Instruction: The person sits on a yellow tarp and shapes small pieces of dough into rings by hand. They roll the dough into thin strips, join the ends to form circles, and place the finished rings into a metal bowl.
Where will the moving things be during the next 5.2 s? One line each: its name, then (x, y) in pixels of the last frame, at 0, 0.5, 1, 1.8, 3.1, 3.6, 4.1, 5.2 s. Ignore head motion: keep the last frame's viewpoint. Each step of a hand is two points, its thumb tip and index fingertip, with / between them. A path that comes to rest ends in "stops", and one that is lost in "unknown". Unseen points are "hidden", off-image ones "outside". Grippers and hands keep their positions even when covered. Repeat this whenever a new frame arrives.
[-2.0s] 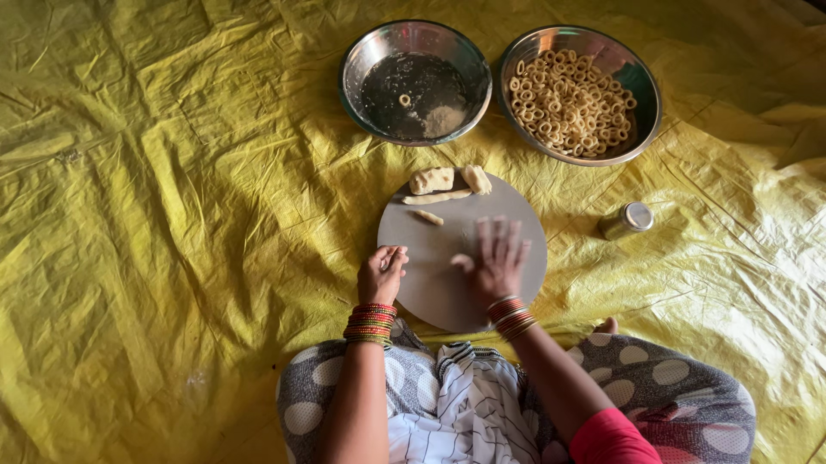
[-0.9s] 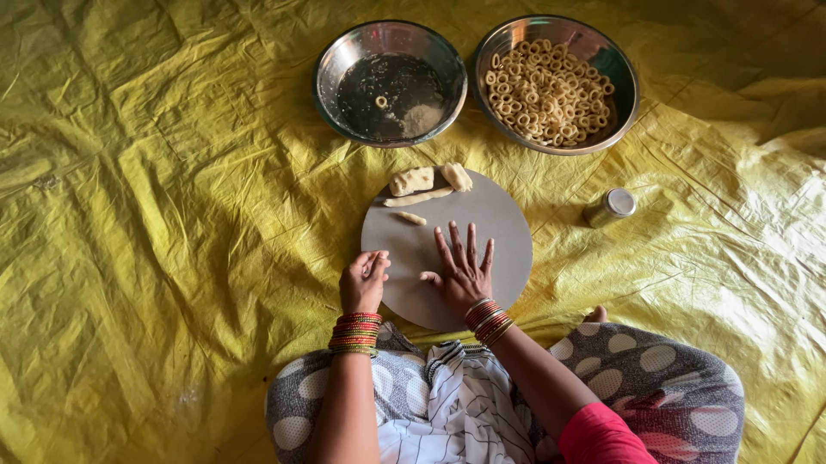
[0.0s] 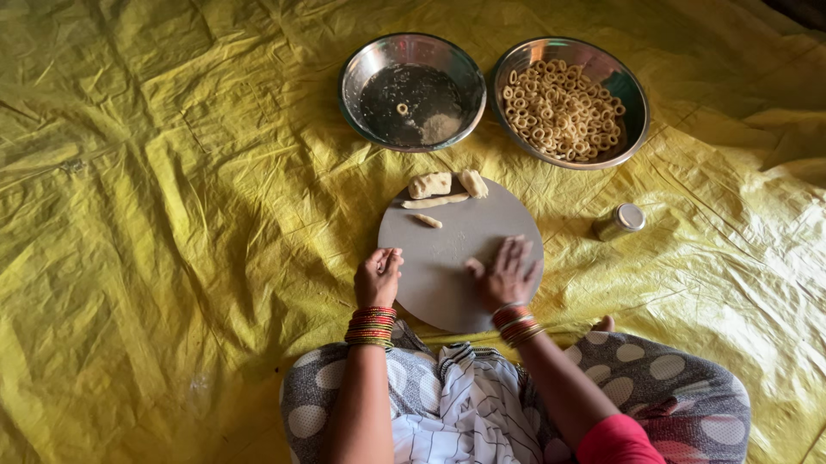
thin dough strip: hidden hidden hidden (485, 288) (500, 266) (487, 258) (482, 265) (506, 260)
right hand: (467, 262)/(512, 235) (453, 277)/(490, 245) (489, 258)/(532, 234) (489, 241)/(518, 206) (501, 229)/(534, 200) (487, 239)/(519, 206) (486, 248)/(514, 211) (526, 232)/(563, 207)

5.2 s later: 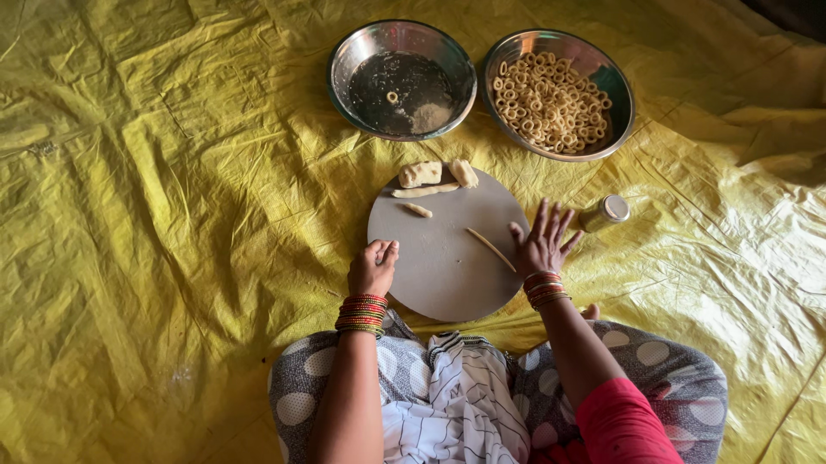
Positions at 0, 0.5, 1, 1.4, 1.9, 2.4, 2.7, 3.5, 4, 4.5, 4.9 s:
thin dough strip: (492, 249) (465, 268) (461, 265) (458, 264) (456, 263) (453, 261) (452, 256) (488, 276) (473, 267) (460, 277) (462, 281)
left hand: (396, 242)/(395, 254) (398, 244)/(394, 250) (400, 243)/(396, 247) (401, 241)/(398, 246) (400, 242)/(397, 248) (399, 244)/(394, 248) (402, 246)/(397, 250) (466, 273)/(470, 272) (461, 273)/(462, 266) (450, 260)/(456, 257) (466, 271)/(465, 260)
right hand: (511, 221)/(547, 197) (475, 225)/(506, 196) (449, 230)/(474, 192) (418, 260)/(437, 214) (442, 246)/(473, 209) (448, 242)/(473, 211) (458, 262)/(466, 257) (502, 271)/(494, 277) (484, 281)/(475, 260) (464, 291)/(458, 287) (467, 290)/(459, 287)

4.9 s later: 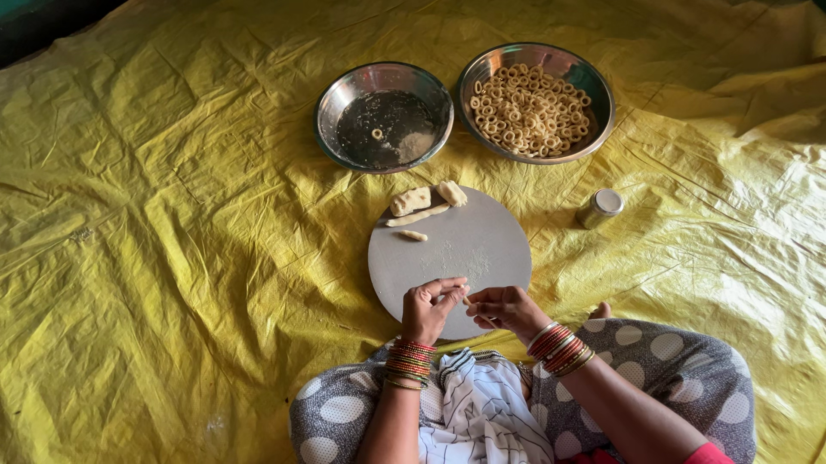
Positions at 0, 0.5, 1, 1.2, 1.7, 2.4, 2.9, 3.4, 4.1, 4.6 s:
left hand: (465, 289)/(464, 279) (464, 289)/(468, 278) (466, 297)/(473, 280) (466, 295)/(473, 283) (461, 290)/(462, 279) (452, 283)/(453, 270) (450, 282)/(452, 271) (449, 283)/(452, 268) (444, 281)/(450, 268) (453, 287)/(451, 270)
right hand: (474, 307)/(469, 305) (479, 299)/(473, 300) (482, 294)/(474, 297) (481, 294)/(474, 297) (482, 295)/(474, 296) (477, 288)/(475, 268) (474, 286)/(473, 268) (476, 275)/(458, 282) (474, 289)/(464, 283) (472, 294)/(466, 288)

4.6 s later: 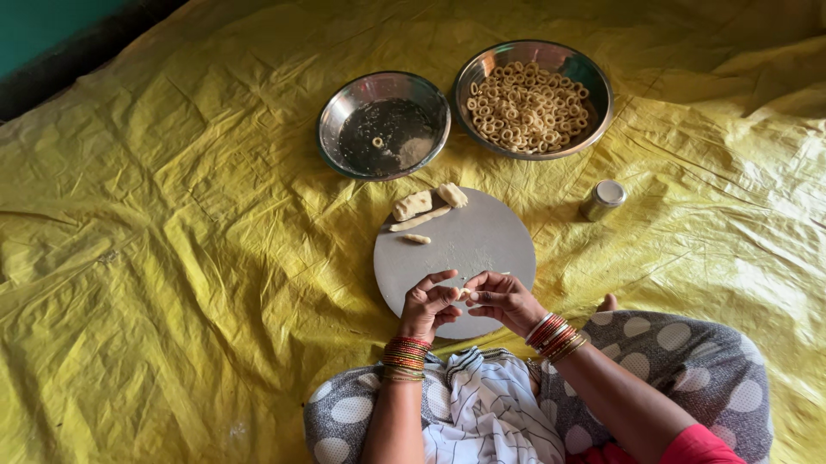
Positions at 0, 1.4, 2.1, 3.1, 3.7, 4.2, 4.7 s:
thin dough strip: hidden (487, 275) (487, 275) (488, 277) (467, 289) (459, 284) (464, 283)
small dough ring: (463, 293) (460, 291) (479, 268) hidden hidden hidden hidden
left hand: (454, 289)/(453, 273) (456, 286)/(451, 273) (443, 282)/(432, 266) (441, 292)/(441, 277) (462, 296)/(465, 290) (456, 287)/(455, 280) (457, 287)/(459, 284)
right hand: (474, 295)/(468, 289) (468, 294)/(461, 286) (488, 267)/(481, 262) (497, 277)/(495, 269) (478, 283)/(475, 279) (478, 280)/(471, 275) (474, 278)/(468, 275)

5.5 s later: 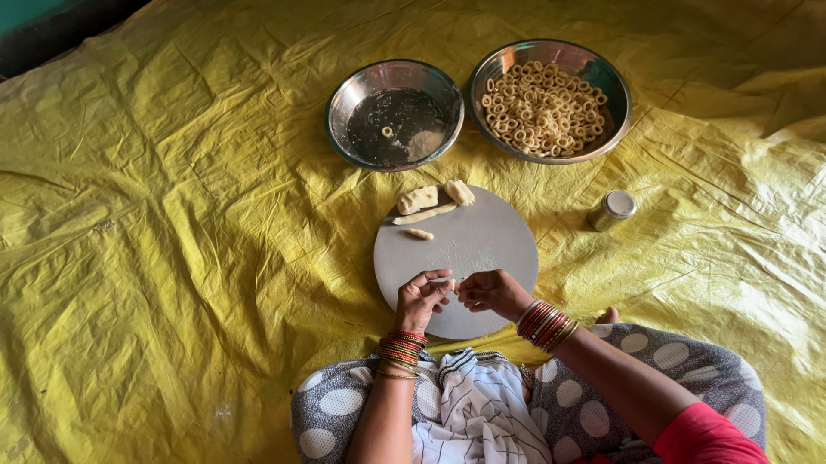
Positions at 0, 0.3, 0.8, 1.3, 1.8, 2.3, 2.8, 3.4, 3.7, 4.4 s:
right hand: (465, 293)/(459, 292) (465, 291)/(459, 293) (466, 294)/(460, 293) (468, 291)/(463, 294) (470, 290)/(464, 292) (474, 289)/(463, 292) (472, 289)/(463, 292) (470, 287)/(462, 288) (470, 279)/(459, 275) (469, 283)/(464, 283)

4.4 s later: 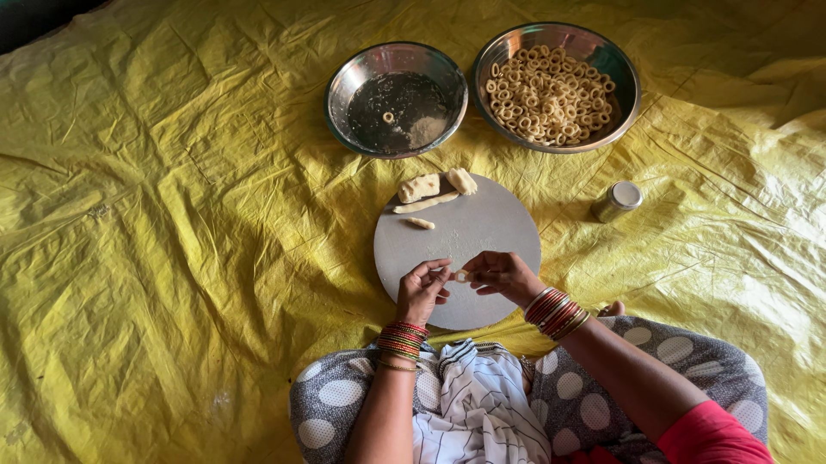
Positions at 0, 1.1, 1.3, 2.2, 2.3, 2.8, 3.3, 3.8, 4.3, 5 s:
left hand: (448, 270)/(450, 264) (442, 284)/(447, 274) (445, 286)/(448, 277) (460, 285)/(457, 267) (461, 284)/(457, 267) (460, 282)/(457, 266) (460, 280)/(456, 263) (452, 281)/(454, 262) (460, 281)/(455, 263) (454, 273)/(454, 263)

